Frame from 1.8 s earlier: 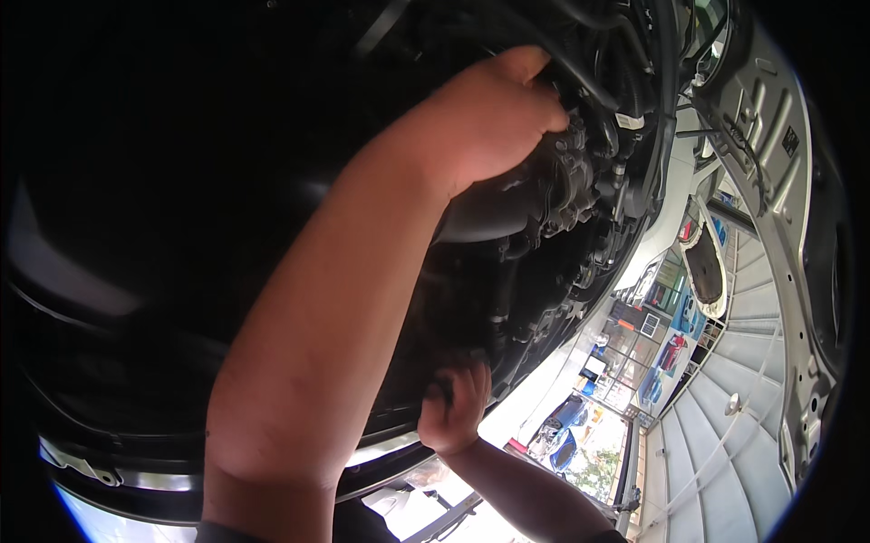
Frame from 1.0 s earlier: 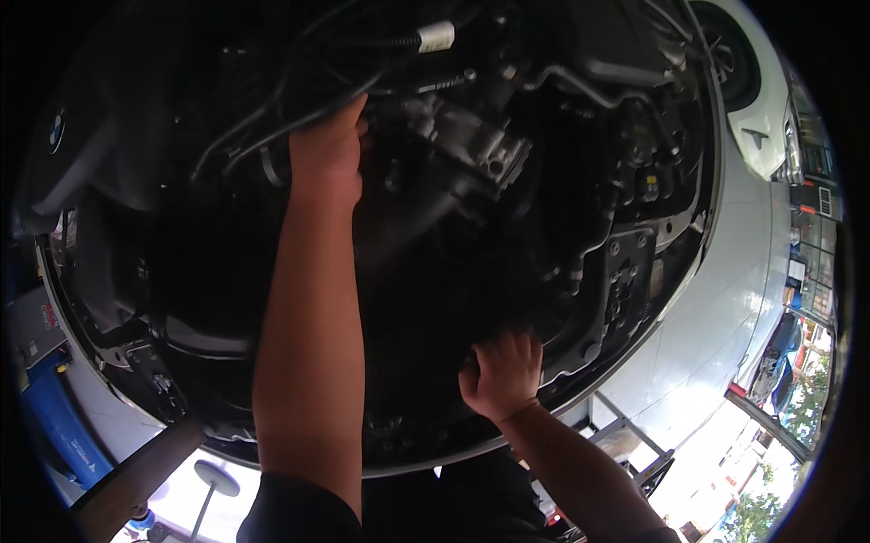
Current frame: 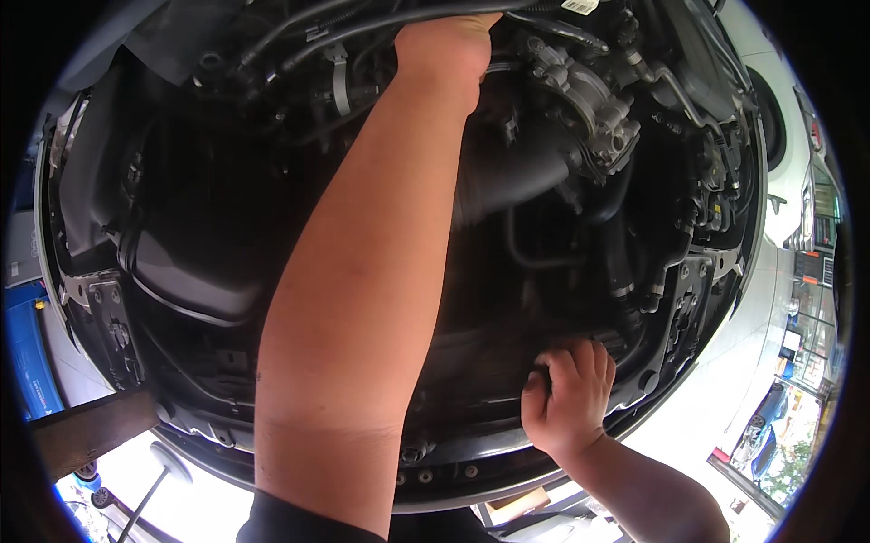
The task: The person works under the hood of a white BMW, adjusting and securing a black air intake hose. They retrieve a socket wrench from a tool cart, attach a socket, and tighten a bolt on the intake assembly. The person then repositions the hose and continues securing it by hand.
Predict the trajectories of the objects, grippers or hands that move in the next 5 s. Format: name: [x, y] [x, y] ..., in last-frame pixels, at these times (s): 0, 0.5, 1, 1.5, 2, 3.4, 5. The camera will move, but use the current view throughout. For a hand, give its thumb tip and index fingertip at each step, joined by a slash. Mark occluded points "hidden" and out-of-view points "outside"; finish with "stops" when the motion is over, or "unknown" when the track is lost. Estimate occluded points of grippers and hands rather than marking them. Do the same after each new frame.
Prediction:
left hand: outside/[483, 4] [488, 11]/[482, 29] [487, 25]/[476, 39] [484, 17]/[473, 36] [490, 11]/[466, 28] [504, 23]/[489, 29] [503, 32]/[492, 24]
right hand: [537, 381]/[546, 364] [531, 379]/[540, 360] [530, 375]/[541, 360] [532, 374]/[542, 361] [524, 374]/[539, 358] [549, 38]/[519, 1] [570, 31]/[532, 15]

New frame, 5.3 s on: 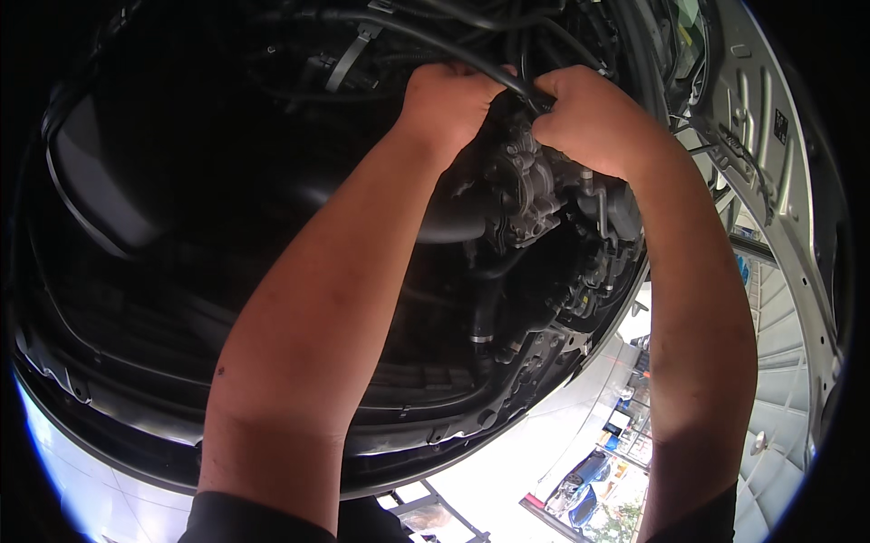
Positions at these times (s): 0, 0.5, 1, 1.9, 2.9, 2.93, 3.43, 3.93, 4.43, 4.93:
black air intake hose: [455, 217] [455, 217] [455, 217] [443, 210] [445, 197] [445, 198] [441, 202] [442, 200] [458, 200] [458, 198]
left hand: [510, 80]/[496, 80] [323, 216]/[379, 260] [371, 465]/[352, 355] [380, 242]/[407, 174] [370, 223]/[404, 156] [371, 223]/[405, 156] [374, 223]/[406, 158] [378, 222]/[401, 155] [390, 223]/[401, 176] [395, 221]/[405, 172]
right hand: [554, 131]/[548, 127] [534, 125]/[539, 96] [493, 460]/[384, 398] [396, 399]/[415, 373] [394, 403]/[414, 377] [394, 403]/[414, 378] [394, 404]/[413, 377] [390, 406]/[413, 379] stops

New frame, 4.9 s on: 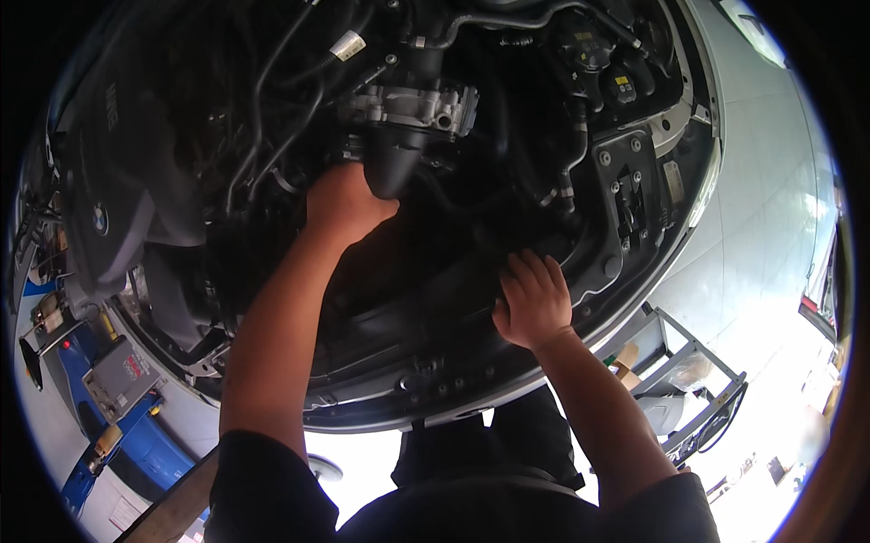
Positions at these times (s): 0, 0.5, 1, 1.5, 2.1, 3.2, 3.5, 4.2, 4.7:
black air intake hose: [389, 166] [388, 163] [350, 159] [328, 141] [322, 135] [342, 161] [356, 148] [363, 141] [377, 146]
left hand: [389, 204]/[370, 172] [390, 196]/[369, 179] [379, 179]/[359, 172] [350, 174]/[342, 166] [340, 182]/[333, 176] [349, 174]/[346, 168] [355, 168]/[352, 161] [353, 168]/[352, 173] [375, 177]/[362, 169]
right hand: [504, 300]/[507, 271] [503, 299]/[506, 271] [449, 280]/[458, 254] [358, 178]/[380, 153] [357, 174]/[381, 153] [363, 185]/[394, 155] [375, 177]/[400, 157] [373, 176]/[400, 152] [382, 176]/[401, 159]

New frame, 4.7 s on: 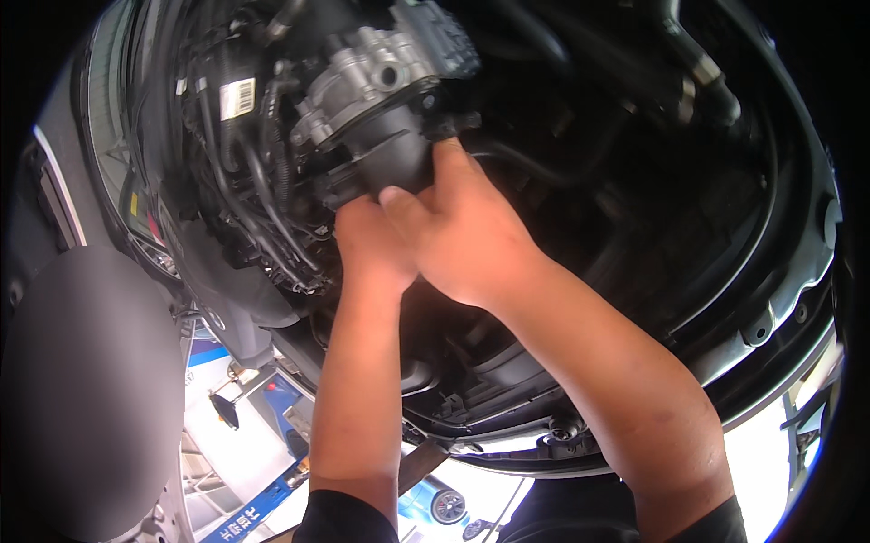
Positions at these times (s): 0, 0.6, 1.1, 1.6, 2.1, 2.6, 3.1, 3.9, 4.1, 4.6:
black air intake hose: [391, 156] [410, 177] [428, 165] [456, 166] [467, 152] [485, 142] [468, 155] [378, 183] stops
thin black hose with connector: hidden hidden hidden [376, 230] [376, 230] [376, 230] [353, 241] [428, 271] [386, 235] [365, 123]
left hand: [420, 191]/[411, 186] [464, 225]/[387, 195] [463, 224]/[408, 196] [518, 355]/[470, 322] [554, 344]/[527, 315] [392, 270]/[356, 268] [361, 263]/[364, 257] [354, 252]/[361, 229] [336, 236]/[344, 222] [340, 163]/[371, 147]
right hand: [397, 197]/[441, 152] [391, 190]/[419, 151] [413, 158]/[438, 129] [423, 123]/[440, 112] [473, 107]/[453, 115] [511, 89]/[483, 105] [508, 101]/[477, 119] [389, 224]/[401, 219] [383, 264]/[400, 259] [393, 146]/[385, 107]

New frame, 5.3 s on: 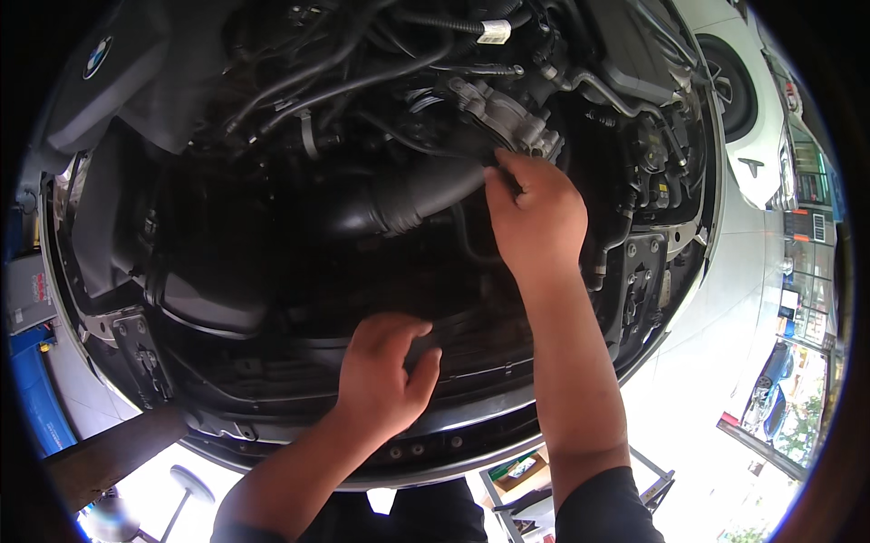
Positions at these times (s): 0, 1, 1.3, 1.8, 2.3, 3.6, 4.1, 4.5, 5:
thin black hose with connector: [432, 149] [454, 151] hidden hidden hidden hidden hidden hidden hidden
left hand: [432, 356]/[424, 325] [429, 362]/[424, 336] [415, 328]/[411, 299] [436, 529]/[455, 515] [378, 511]/[376, 491] outside outside outside outside
right hand: [501, 170]/[504, 155] [538, 412]/[563, 381] outside outside unknown

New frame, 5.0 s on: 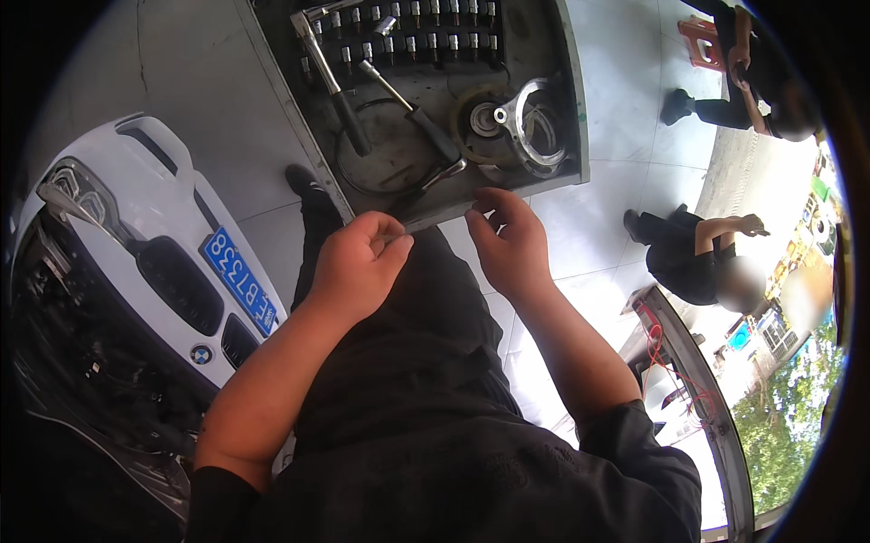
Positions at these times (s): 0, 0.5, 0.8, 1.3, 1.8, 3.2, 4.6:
black-handled socket driver: [413, 113] [413, 113] [413, 113] [413, 113] [413, 113] [413, 113] [203, 196]
small ratchet wrench: [440, 178] [440, 178] [440, 178] [440, 178] [440, 178] [440, 178] [559, 26]
left hand: [407, 240]/[398, 239] [405, 216]/[388, 203] [411, 209]/[397, 198] [392, 271]/[387, 253] [300, 246]/[305, 232] [260, 257]/[279, 275] [196, 227]/[159, 212]
right hand: [473, 218]/[479, 196] [470, 215]/[474, 195] [486, 208]/[488, 191] [484, 196]/[489, 181] [343, 178]/[334, 163] [309, 264]/[318, 205] outside

